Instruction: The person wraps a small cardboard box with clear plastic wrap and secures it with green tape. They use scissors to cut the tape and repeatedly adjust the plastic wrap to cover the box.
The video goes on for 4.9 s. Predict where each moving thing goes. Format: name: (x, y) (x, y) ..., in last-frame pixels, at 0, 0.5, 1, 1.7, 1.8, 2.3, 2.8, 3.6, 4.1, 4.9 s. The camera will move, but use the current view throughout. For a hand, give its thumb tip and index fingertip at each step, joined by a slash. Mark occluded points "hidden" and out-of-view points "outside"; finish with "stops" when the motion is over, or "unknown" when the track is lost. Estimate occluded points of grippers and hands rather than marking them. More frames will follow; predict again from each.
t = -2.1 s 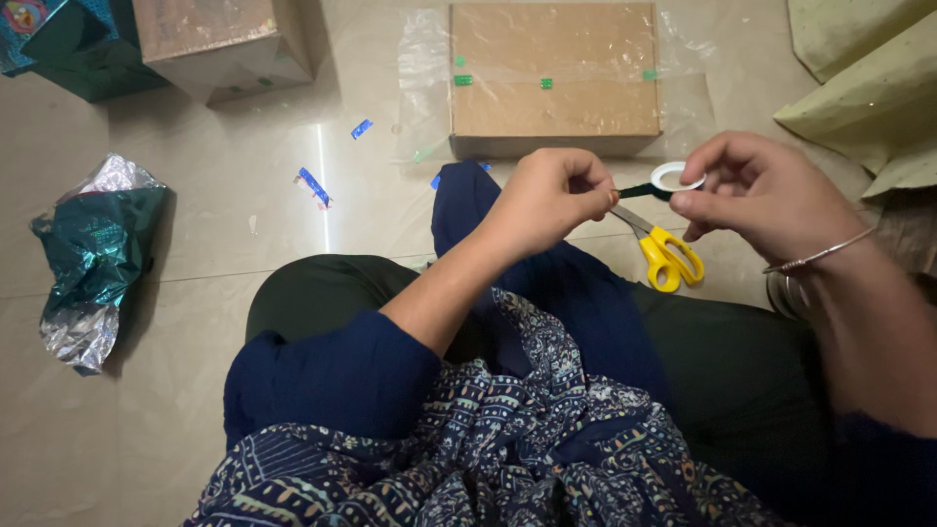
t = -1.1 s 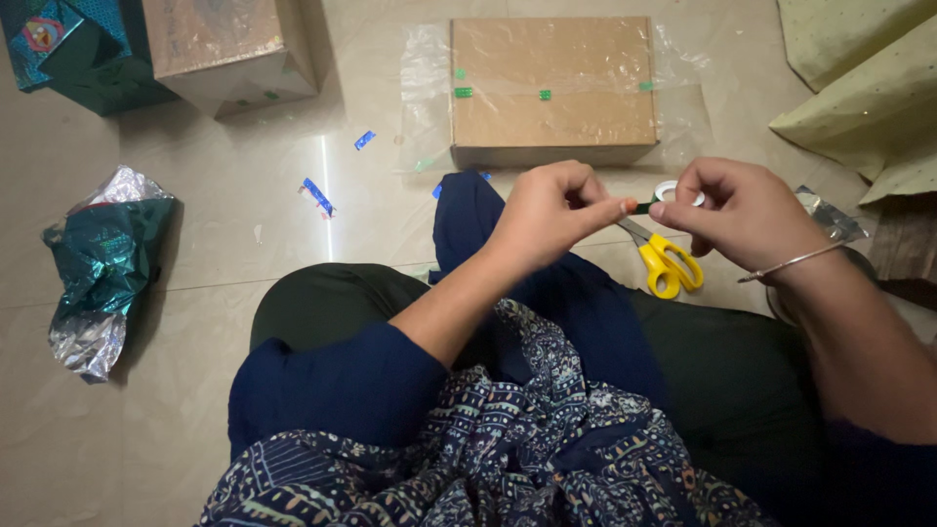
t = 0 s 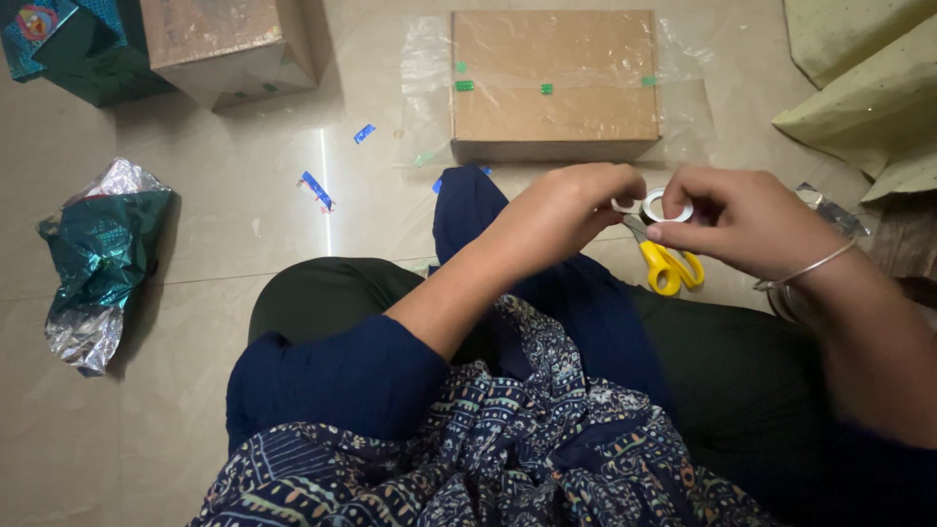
green tape roll: (666, 206) (669, 211) (676, 219) (640, 191) (607, 177) (588, 118) (582, 121) (550, 115) (550, 118) (552, 243)
yellow-handled scissors: (657, 253) (657, 253) (657, 253) (657, 253) (657, 253) (660, 242) (645, 241) (662, 219) (666, 216) (654, 264)
small green tape piece: hidden hidden hidden hidden hidden hidden hidden hidden (534, 167) (573, 161)
left hand: (624, 218)/(634, 191) (635, 233)/(640, 202) (642, 256)/(662, 230) (610, 235)/(640, 206) (592, 220)/(618, 185) (575, 173)/(593, 122) (560, 174)/(584, 127) (527, 162)/(554, 114) (526, 170)/(556, 115) (560, 171)/(556, 101)
right hand: (656, 235)/(675, 226) (702, 214)/(684, 208) (698, 215)/(685, 213) (655, 194)/(640, 191) (649, 221)/(662, 214) (687, 278)/(697, 262) (682, 266)/(668, 246) (677, 244)/(674, 238) (678, 243)/(685, 234) (670, 232)/(666, 223)

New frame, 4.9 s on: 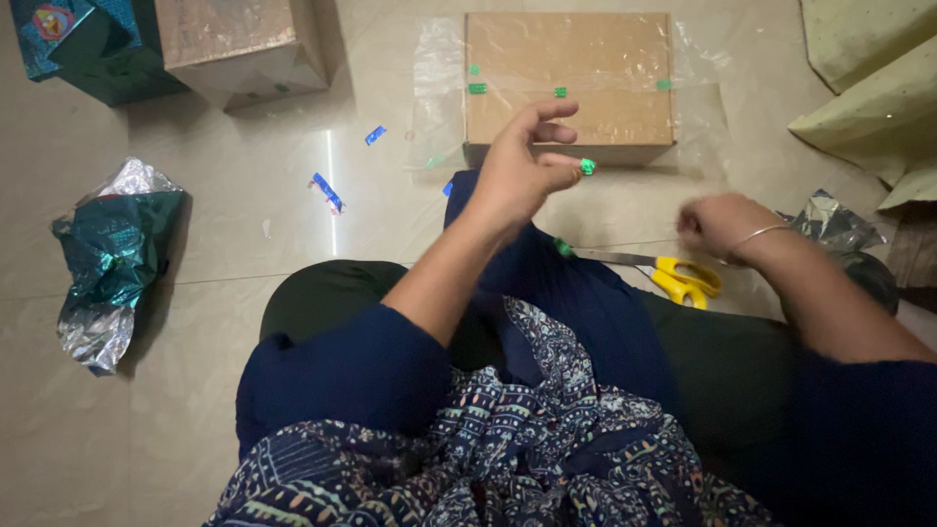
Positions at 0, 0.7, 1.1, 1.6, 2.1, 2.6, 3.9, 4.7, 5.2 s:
small green tape piece: (587, 167) (617, 176) (628, 161) (746, 39) (744, 2) (735, 11) (657, 61) (656, 68) (659, 72)
left hand: (573, 177)/(571, 106) (601, 186)/(603, 95) (601, 177)/(591, 114) (639, 158)/(643, 112) (649, 146)/(657, 90) stops
right hand: (685, 238)/(681, 229) (627, 185)/(630, 177) (644, 168)/(646, 162) (728, 63)/(761, 53) (695, 58)/(761, 17) (689, 69)/(752, 29) (675, 73)/(675, 81) (673, 76)/(681, 82) (671, 85)/(690, 77)

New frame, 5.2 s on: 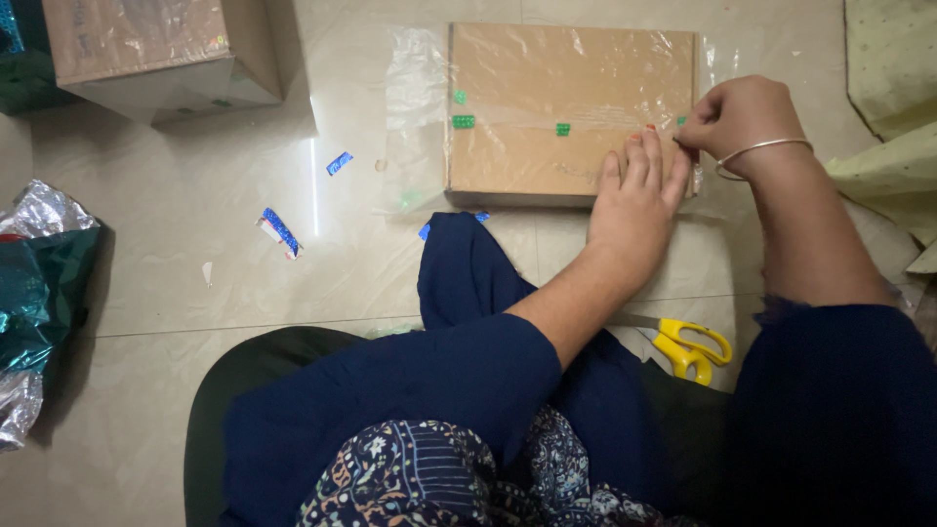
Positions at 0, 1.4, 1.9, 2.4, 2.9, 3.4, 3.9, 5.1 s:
small green tape piece: (679, 138) (691, 225) stops
left hand: (659, 206)/(679, 147) (500, 240)/(494, 198) (409, 212)/(402, 197) (411, 228)/(409, 219) (416, 233)/(415, 226) (415, 234)/(416, 228) (422, 225)/(421, 219) (497, 235)/(459, 162)
right hand: (683, 135)/(704, 127) (669, 194)/(673, 184) (666, 201)/(674, 200) (639, 226)/(644, 224) (633, 231)/(640, 228) (624, 231)/(629, 228) (626, 228)/(632, 225) (601, 212)/(648, 164)

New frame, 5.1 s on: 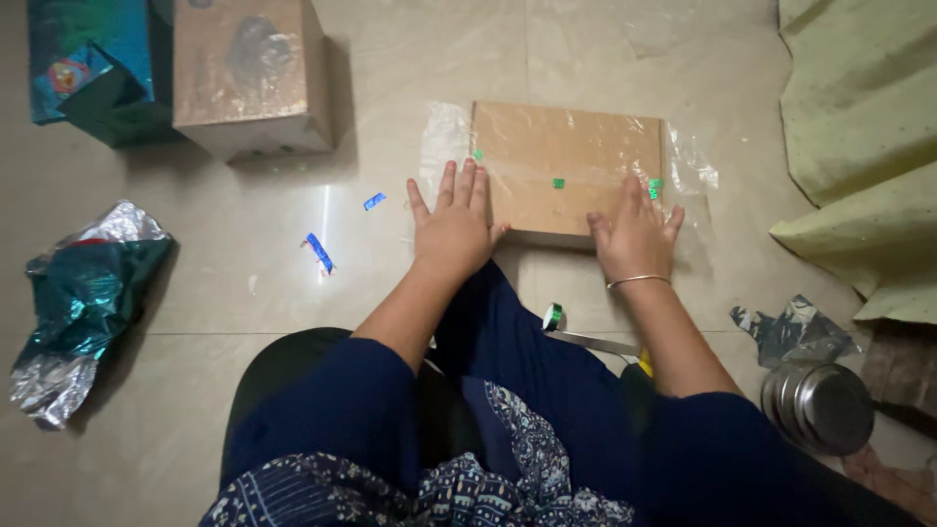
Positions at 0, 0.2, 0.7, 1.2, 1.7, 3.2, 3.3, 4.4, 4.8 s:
green tape roll: (553, 318) (553, 318) (559, 313) (583, 261) (580, 244) (597, 233) (595, 234) (574, 221) (577, 226)
yellow-handled scissors: (638, 356) (638, 356) (638, 356) (638, 356) (638, 356) (638, 356) (638, 356) (640, 316) (663, 323)
left hand: (507, 227)/(478, 166) (507, 225)/(480, 164) (532, 206)/(524, 197) (564, 279)/(578, 227) (597, 268)/(582, 245) (577, 254)/(589, 240) (576, 254)/(588, 239) (551, 225)/(561, 216) (557, 228)/(565, 211)
right hand: (595, 215)/(634, 177) (652, 191)/(663, 171) (574, 312)/(561, 299) (603, 254)/(597, 248) (599, 230)/(598, 226) (623, 212)/(617, 193) (633, 219)/(632, 208) (633, 342)/(656, 314) (651, 357)/(680, 324)

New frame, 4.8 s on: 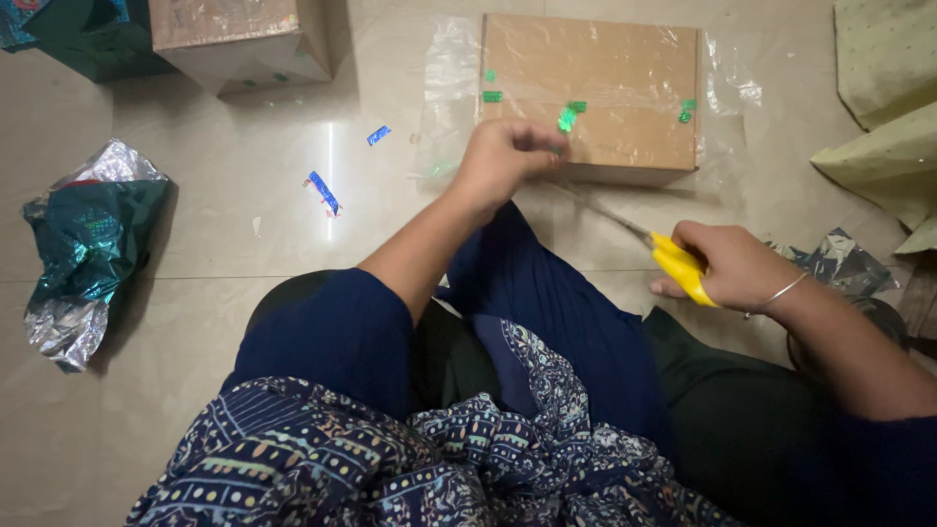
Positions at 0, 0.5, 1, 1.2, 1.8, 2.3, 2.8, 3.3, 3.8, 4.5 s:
green tape roll: (567, 120) (570, 117) (567, 118) (568, 118) (585, 129) (586, 126) (604, 128) (625, 108) (596, 93) (568, 60)
yellow-handled scissors: (662, 249) (679, 247) (695, 247) (688, 244) (689, 245) (696, 240) (655, 284) (644, 283) stops
small green tape piece: hidden hidden hidden hidden (565, 165) (561, 181) (579, 209) (611, 213) (604, 187) (593, 152)
left hand: (552, 159)/(561, 141) (547, 168)/(565, 136) (545, 155)/(560, 143) (548, 165)/(563, 143) (556, 176)/(575, 153) (558, 192)/(584, 149) (569, 213)/(617, 117) (589, 207)/(640, 109) (586, 190)/(615, 86) (568, 165)/(583, 56)
right hand: (650, 297)/(682, 264) (676, 291)/(706, 264) (694, 282)/(713, 269) (692, 282)/(709, 269) (687, 278)/(709, 272) (692, 272)/(716, 263) (695, 306)/(682, 289) (632, 219)/(625, 212) (640, 179)/(643, 176) (637, 105)/(634, 103)

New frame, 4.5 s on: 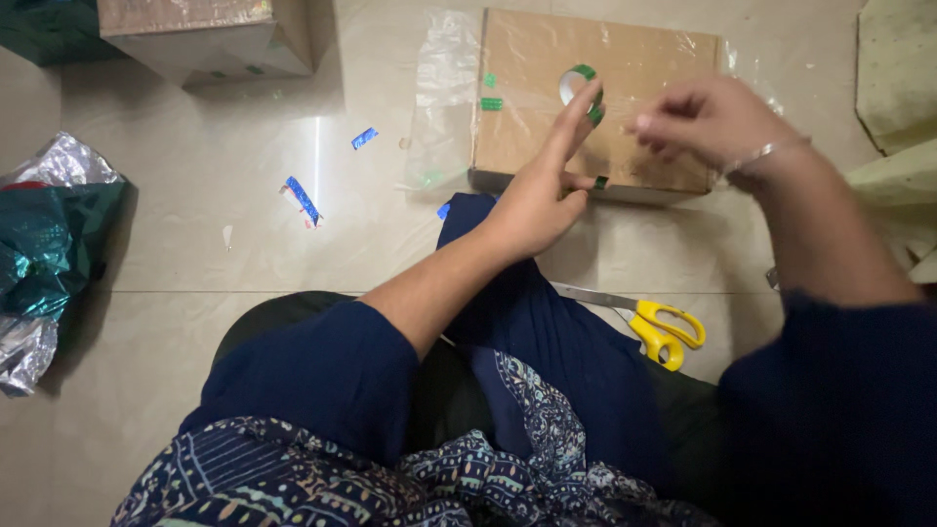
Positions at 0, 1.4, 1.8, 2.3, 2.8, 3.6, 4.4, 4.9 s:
green tape roll: (578, 85) (563, 92) (554, 95) (554, 96) (551, 95) (551, 96) (553, 106) (636, 166)
small green tape piece: (600, 183) (652, 111) (647, 116) (646, 116) (645, 122) hidden (644, 125) (644, 125)
left hand: (572, 194)/(595, 82) (577, 196)/(586, 86) (575, 194)/(580, 82) (576, 192)/(581, 84) (577, 193)/(580, 84) (579, 194)/(579, 86) (578, 198)/(581, 93) (608, 187)/(607, 111)
right hand: (644, 131)/(641, 129) (662, 103)/(663, 103) (655, 107)/(656, 110) (656, 105)/(661, 111) (656, 111)/(658, 108) (651, 123)/(680, 89) (657, 141)/(681, 97) (682, 165)/(678, 145)

